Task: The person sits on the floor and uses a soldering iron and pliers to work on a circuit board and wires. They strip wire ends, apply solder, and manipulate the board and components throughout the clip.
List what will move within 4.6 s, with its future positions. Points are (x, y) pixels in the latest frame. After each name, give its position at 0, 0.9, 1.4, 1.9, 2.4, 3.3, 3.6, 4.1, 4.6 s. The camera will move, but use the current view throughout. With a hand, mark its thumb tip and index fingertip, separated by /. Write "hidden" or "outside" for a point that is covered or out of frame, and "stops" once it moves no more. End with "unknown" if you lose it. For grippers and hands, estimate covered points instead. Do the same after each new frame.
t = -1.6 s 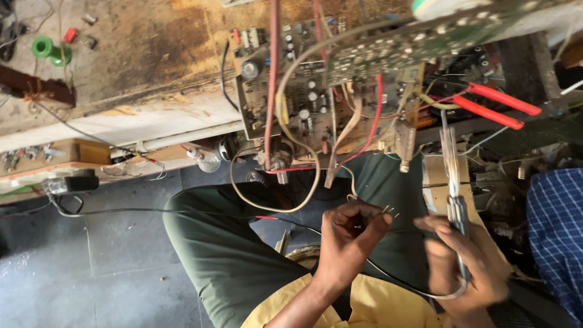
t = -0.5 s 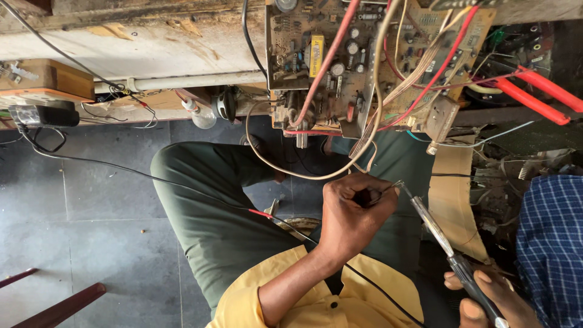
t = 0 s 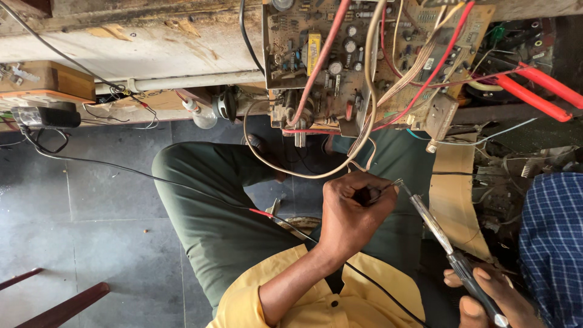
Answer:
black-handled soldering iron: (453, 255) (452, 252) (450, 252) (448, 250) (533, 241) outside outside (447, 259) (453, 257)
beige ribbon wire with stripped ends: (386, 189) (385, 187) (383, 187) (382, 187) (411, 212) (420, 235) (395, 191) (382, 181) (383, 183)
left hand: (391, 190)/(393, 188) (389, 190)/(390, 188) (387, 188)/(388, 188) (388, 187)/(388, 186) (406, 219)/(410, 209) (426, 241)/(420, 236) (403, 197)/(396, 203) (387, 186)/(385, 193) (387, 188)/(385, 190)
right hand: (468, 298)/(475, 269) (469, 292)/(475, 264) (467, 292)/(474, 265) (466, 288)/(472, 264) (469, 254)/(497, 248) (530, 216)/(551, 221) (517, 248)/(535, 238) (475, 288)/(486, 262) (483, 299)/(485, 270)

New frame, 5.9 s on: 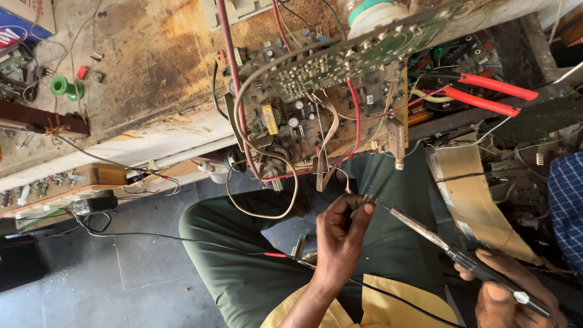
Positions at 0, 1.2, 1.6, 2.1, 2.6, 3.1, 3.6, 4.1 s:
black-handled soldering iron: (452, 251) (449, 252) (463, 210) (440, 206) outside outside (563, 153) (510, 172)
beige ribbon wire with stripped ends: (365, 201) (361, 202) (398, 219) (411, 223) (389, 203) (395, 192) (404, 190) (404, 189)
small round flux tin: hidden hidden hidden outside outside outside (457, 169) (432, 189)
left hand: (371, 205)/(371, 211) (365, 203)/(370, 213) (398, 223)/(400, 227) (411, 229)/(409, 233) (385, 205)/(397, 206) (394, 196)/(394, 193) (399, 198)/(392, 190) (402, 194)/(390, 190)
right hand: (494, 282)/(484, 256) (495, 276)/(483, 253) (447, 245)/(460, 231) (432, 233)/(438, 223) (553, 84)/outside outside (444, 194)/(521, 173) (424, 204)/(474, 197)

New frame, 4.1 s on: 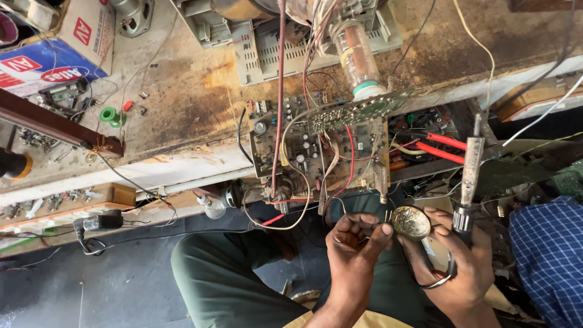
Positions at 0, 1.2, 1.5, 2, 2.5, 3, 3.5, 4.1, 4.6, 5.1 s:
black-handled soldering iron: (465, 210) (455, 210) (456, 209) (454, 210) (451, 211) (449, 212) (450, 214) (457, 208) (508, 55) (503, 77)
beige ribbon wire with stripped ends: (388, 222) (384, 219) (385, 219) (385, 219) (388, 222) (387, 222) (389, 227) (391, 228) (388, 237) (377, 239)
small round flux tin: (410, 222) (408, 223) (408, 223) (407, 223) (406, 224) (405, 226) (405, 226) (412, 221) (446, 105) (420, 75)
left hand: (386, 227)/(377, 223) (383, 224)/(373, 222) (383, 224)/(374, 223) (383, 225)/(375, 224) (385, 228)/(376, 227) (384, 228)/(375, 227) (386, 232)/(376, 228) (387, 233)/(375, 229) (383, 242)/(369, 239) (373, 242)/(360, 240)
right hand: (404, 236)/(440, 226) (399, 236)/(432, 226) (399, 237)/(433, 229) (400, 235)/(432, 225) (400, 238)/(429, 230) (399, 240)/(425, 229) (400, 241)/(425, 231) (404, 236)/(435, 225) (430, 110)/(472, 83) (521, 114)/(527, 90)

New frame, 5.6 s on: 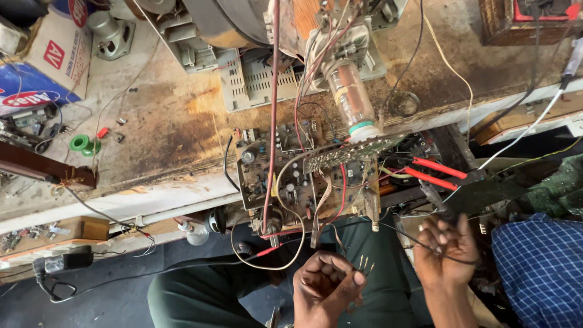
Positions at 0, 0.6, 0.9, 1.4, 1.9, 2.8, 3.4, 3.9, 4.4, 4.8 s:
black-handled soldering iron: (441, 208) (447, 210) (462, 129) (441, 130) (432, 132) (431, 133) (438, 136) (456, 173) (439, 244) (425, 244)
beige ribbon wire with stripped ends: (363, 270) (360, 268) (360, 269) (356, 265) (355, 264) (354, 263) (354, 263) (351, 246) stops
left hand: (358, 274)/(347, 271) (357, 273)/(345, 268) (356, 273)/(344, 270) (353, 269)/(341, 267) (351, 268)/(340, 268) (351, 267)/(339, 268) (351, 267)/(340, 267) (350, 252)/(339, 255) stops
right hand: (467, 217)/(448, 227) (484, 210)/(461, 219) (502, 142)/(495, 141) (481, 131)/(473, 139) (470, 131)/(466, 139) (468, 138)/(462, 142) (479, 137)/(466, 147) (498, 172)/(481, 187) (483, 244)/(461, 255) (471, 244)/(448, 253)

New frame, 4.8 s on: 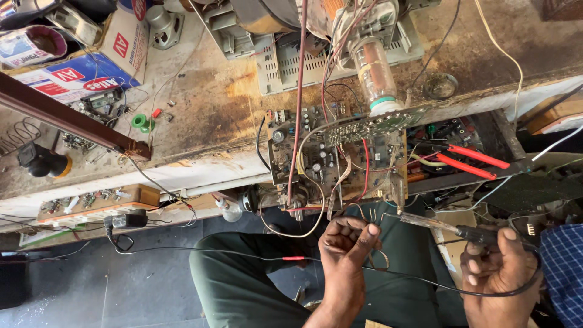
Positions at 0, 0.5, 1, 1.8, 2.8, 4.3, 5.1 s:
right hand: (512, 234)/(485, 242) (507, 232)/(478, 243) (503, 231)/(475, 238) (503, 232)/(475, 243) (518, 244)/(498, 249) (509, 241)/(486, 251) (510, 241)/(488, 250)

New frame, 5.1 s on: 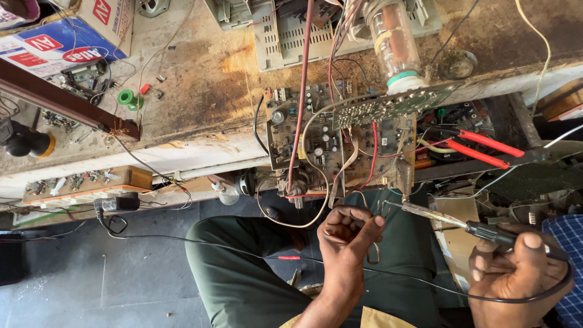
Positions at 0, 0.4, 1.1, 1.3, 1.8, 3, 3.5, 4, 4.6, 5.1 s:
black-handled soldering iron: (470, 228) (473, 227) (466, 228) (466, 228) (467, 228) (478, 242) (479, 242) (477, 239) stops
right hand: (527, 235)/(500, 243) (530, 238)/(503, 246) (523, 236)/(497, 244) (524, 236)/(498, 244) (523, 240)/(498, 245) (521, 252)/(501, 265) (518, 253)/(499, 264) (505, 257)/(493, 264) (514, 254)/(501, 263) (517, 253)/(508, 251)

